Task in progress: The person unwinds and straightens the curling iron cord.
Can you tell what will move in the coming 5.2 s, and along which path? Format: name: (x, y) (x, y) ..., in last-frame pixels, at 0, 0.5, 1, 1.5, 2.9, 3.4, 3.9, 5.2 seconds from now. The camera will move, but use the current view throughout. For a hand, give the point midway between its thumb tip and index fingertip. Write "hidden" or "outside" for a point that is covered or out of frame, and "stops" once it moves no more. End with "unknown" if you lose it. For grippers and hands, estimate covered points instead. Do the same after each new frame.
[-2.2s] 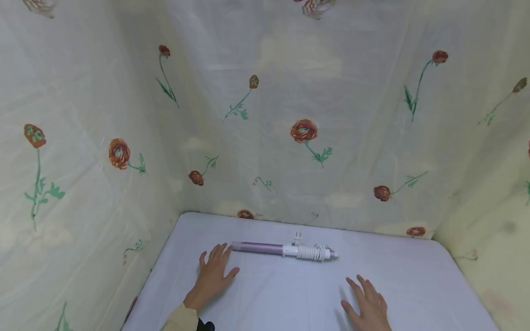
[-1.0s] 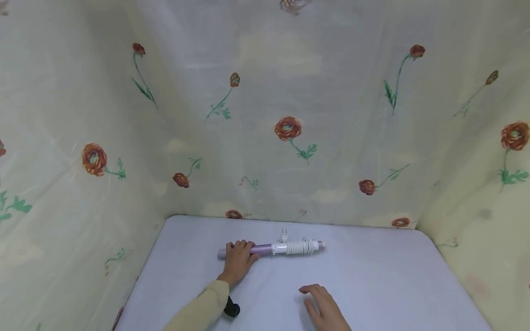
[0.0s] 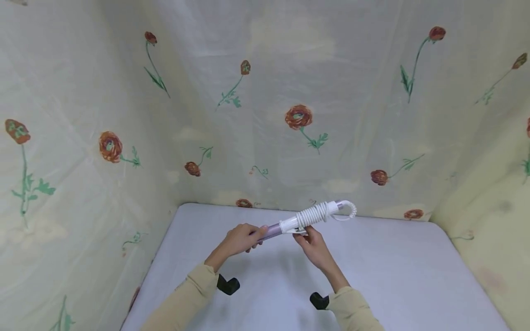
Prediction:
purple and white curling iron with cord: (287, 225) (284, 230) (285, 234) (289, 236) (287, 232) (287, 236) (282, 236) (274, 236)
right hand: (301, 224) (304, 233) (308, 237) (311, 240) (312, 236) (312, 238) (311, 242) (319, 218)

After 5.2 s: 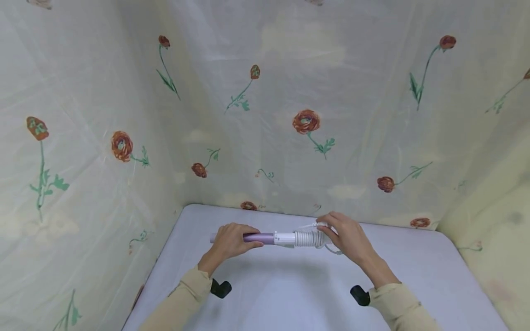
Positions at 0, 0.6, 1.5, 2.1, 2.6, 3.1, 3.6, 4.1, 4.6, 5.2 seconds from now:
purple and white curling iron with cord: (279, 239) (279, 241) (275, 239) (276, 238) (276, 240) (276, 244) (276, 248) (278, 255) (276, 263) (275, 254)
left hand: (271, 235) (271, 236) (268, 235) (269, 234) (270, 236) (271, 238) (270, 242) (271, 246) (270, 253) (268, 246)
right hand: (324, 223) (333, 220) (320, 255) (310, 268) (301, 249) (307, 249) (312, 243) (320, 226) (323, 235) (321, 253)

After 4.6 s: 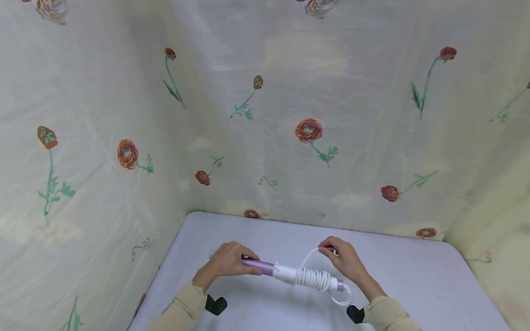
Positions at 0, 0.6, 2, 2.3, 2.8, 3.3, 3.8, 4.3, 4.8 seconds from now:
purple and white curling iron with cord: (278, 271) (277, 262) (277, 255) (276, 257) (275, 264) (275, 265) (275, 254) stops
left hand: (272, 261) (270, 254) (271, 249) (271, 250) (268, 255) (269, 256) (268, 249) stops
right hand: (326, 243) (324, 262) (313, 279) (321, 255) (337, 234) (332, 255) (315, 267) (301, 255) (304, 256)

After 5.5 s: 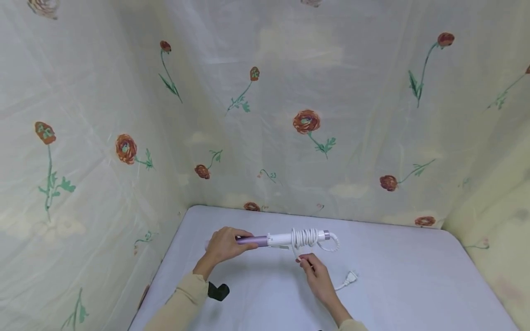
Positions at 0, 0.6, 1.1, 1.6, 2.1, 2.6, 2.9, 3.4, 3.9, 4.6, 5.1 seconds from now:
purple and white curling iron with cord: (272, 240) (272, 238) (273, 240) (272, 246) (272, 253) (274, 260) (274, 259) (273, 251) (270, 241) stops
left hand: (266, 236) (266, 235) (268, 236) (267, 240) (266, 245) (267, 250) (267, 250) (267, 244) (264, 237) stops
right hand: (307, 252) (311, 258) (313, 261) (321, 251) (324, 235) (327, 230) (326, 234) (322, 249) (322, 256) (317, 273) (316, 273)

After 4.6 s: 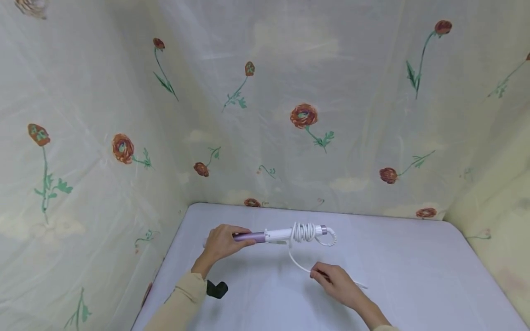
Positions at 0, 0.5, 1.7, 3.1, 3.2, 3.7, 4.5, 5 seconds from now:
purple and white curling iron with cord: (270, 236) (270, 237) (274, 250) (273, 250) (273, 248) stops
left hand: (264, 233) (265, 233) (268, 243) (267, 242) stops
right hand: (318, 268) (316, 268) (323, 233) (322, 257) (318, 259) (297, 254) (306, 261) (311, 261)

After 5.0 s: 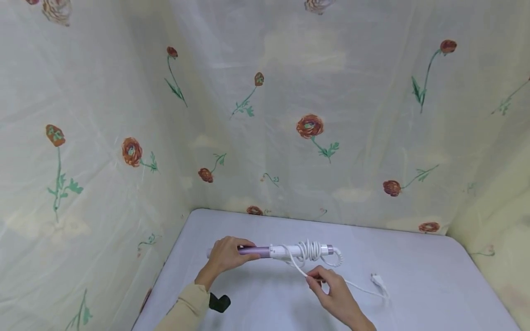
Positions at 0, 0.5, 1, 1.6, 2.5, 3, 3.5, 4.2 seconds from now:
purple and white curling iron with cord: (274, 252) (274, 255) (276, 259) (276, 263) (275, 255) (274, 246) (272, 242) (272, 248)
right hand: (314, 271) (321, 260) (327, 245) (330, 241) (314, 258) (291, 263) (296, 261) (313, 256)

